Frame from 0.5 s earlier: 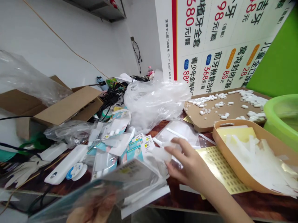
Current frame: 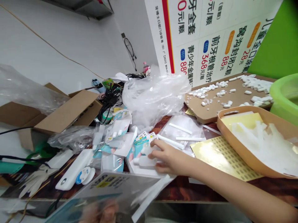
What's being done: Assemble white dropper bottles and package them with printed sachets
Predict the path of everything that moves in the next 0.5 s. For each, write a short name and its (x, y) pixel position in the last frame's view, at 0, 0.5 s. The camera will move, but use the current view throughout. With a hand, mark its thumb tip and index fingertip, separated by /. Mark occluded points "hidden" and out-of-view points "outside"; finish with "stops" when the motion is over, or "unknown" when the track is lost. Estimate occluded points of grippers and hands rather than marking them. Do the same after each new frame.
right hand: (157, 165)/(150, 161) (161, 171)/(153, 162)

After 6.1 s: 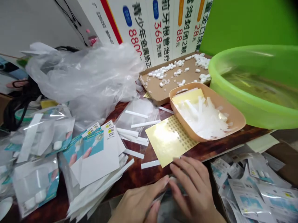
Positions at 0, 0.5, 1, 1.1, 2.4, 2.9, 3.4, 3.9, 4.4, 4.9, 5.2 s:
printed card in clear sachet: (165, 199) (172, 192) (173, 191) (174, 188) (170, 206) (176, 200) (142, 213) (137, 222) (152, 213) outside outside
white adhesive backing strip: hidden hidden hidden hidden hidden hidden (218, 125) (249, 146) hidden hidden hidden
left hand: (156, 198)/(168, 182) (155, 192)/(166, 187) (155, 196)/(167, 178) (156, 197)/(167, 173) (169, 204)/(173, 171) (169, 207)/(177, 180) (128, 186)/(139, 178) (119, 185)/(130, 184) (138, 183)/(142, 174) (134, 190)/(138, 184) (125, 196)/(132, 190)
right hand: (175, 177)/(170, 168) (178, 198)/(169, 172) (186, 190)/(176, 163) (187, 188)/(177, 161) (180, 187)/(172, 180) (184, 184)/(177, 182) (199, 119)/(204, 121) (214, 149)/(216, 131) (200, 160)/(194, 138) (152, 191)/(155, 179) (155, 191)/(152, 182)

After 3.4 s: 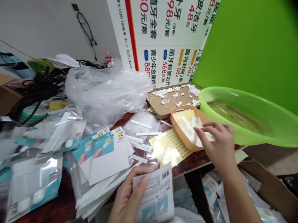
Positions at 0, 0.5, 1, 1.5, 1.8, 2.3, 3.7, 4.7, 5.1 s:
printed card in clear sachet: (155, 195) (156, 195) (163, 194) (158, 206) (151, 216) outside (153, 213) (147, 201) (148, 196)
white adhesive backing strip: (206, 134) (223, 144) hidden hidden hidden hidden hidden hidden hidden
left hand: (145, 173)/(150, 171) (142, 169)/(148, 171) (153, 170)/(153, 168) (149, 177)/(149, 176) (140, 183)/(143, 182) (126, 201)/(127, 219) outside/(135, 208) (141, 198)/(152, 177) (143, 199)/(154, 192)
right hand: (194, 129)/(198, 132) (204, 146)/(205, 137) (197, 154)/(191, 143) (164, 176)/(163, 172) (163, 181)/(159, 178) (166, 192)/(168, 206) (168, 182)/(169, 179) (162, 202)/(150, 193) (158, 211)/(136, 204)

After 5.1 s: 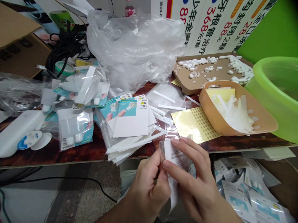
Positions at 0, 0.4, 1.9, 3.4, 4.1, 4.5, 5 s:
printed card in clear sachet: (174, 162) (172, 161) (202, 164) (187, 165) (192, 168) (193, 190) (189, 187)
left hand: (170, 164)/(178, 160) (168, 167)/(172, 170) (175, 162)/(163, 131) (189, 175)/(181, 149) (201, 188)/(183, 153) (184, 158)/(180, 151) (184, 157)/(170, 154)
right hand: (182, 177)/(163, 166) (179, 174)/(161, 165) (232, 153)/(226, 166) (204, 147)/(201, 155) (223, 148)/(227, 124) (200, 169)/(193, 160) (195, 163)/(192, 157)

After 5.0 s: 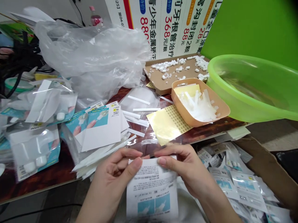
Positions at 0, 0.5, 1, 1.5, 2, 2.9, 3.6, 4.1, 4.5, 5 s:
printed card in clear sachet: (152, 186) (143, 196) (143, 200) (143, 198) (142, 202) (134, 192) (150, 185) (151, 175) (158, 170) (174, 158)
left hand: (146, 158)/(139, 157) (134, 168)/(127, 166) (128, 175)/(120, 172) (124, 177)/(122, 183) (116, 188)/(123, 199) (123, 185)/(100, 203) (147, 185)/(144, 162) (155, 152)/(158, 160) (158, 162)/(162, 153) (163, 162)/(165, 140)
right hand: (158, 161)/(156, 156) (153, 165)/(151, 154) (152, 165)/(148, 164) (161, 169)/(154, 169) (158, 168)/(159, 183) (143, 170)/(154, 162) (160, 161)/(159, 171) (161, 160)/(161, 168) (170, 154)/(170, 163) (194, 141)/(192, 146)

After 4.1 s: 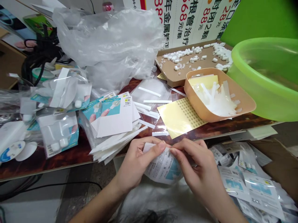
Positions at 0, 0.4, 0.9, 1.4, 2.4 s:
printed card in clear sachet: (162, 165) (169, 160) (188, 150) (176, 146) (184, 154)
left hand: (167, 143)/(170, 151) (171, 153)/(173, 145) (176, 153)/(178, 131) (171, 160)/(172, 138) (183, 161)/(174, 169)
right hand: (173, 151)/(172, 159) (182, 146)/(182, 155) (212, 134)/(208, 140) (196, 131)/(193, 139) (190, 163)/(194, 153)

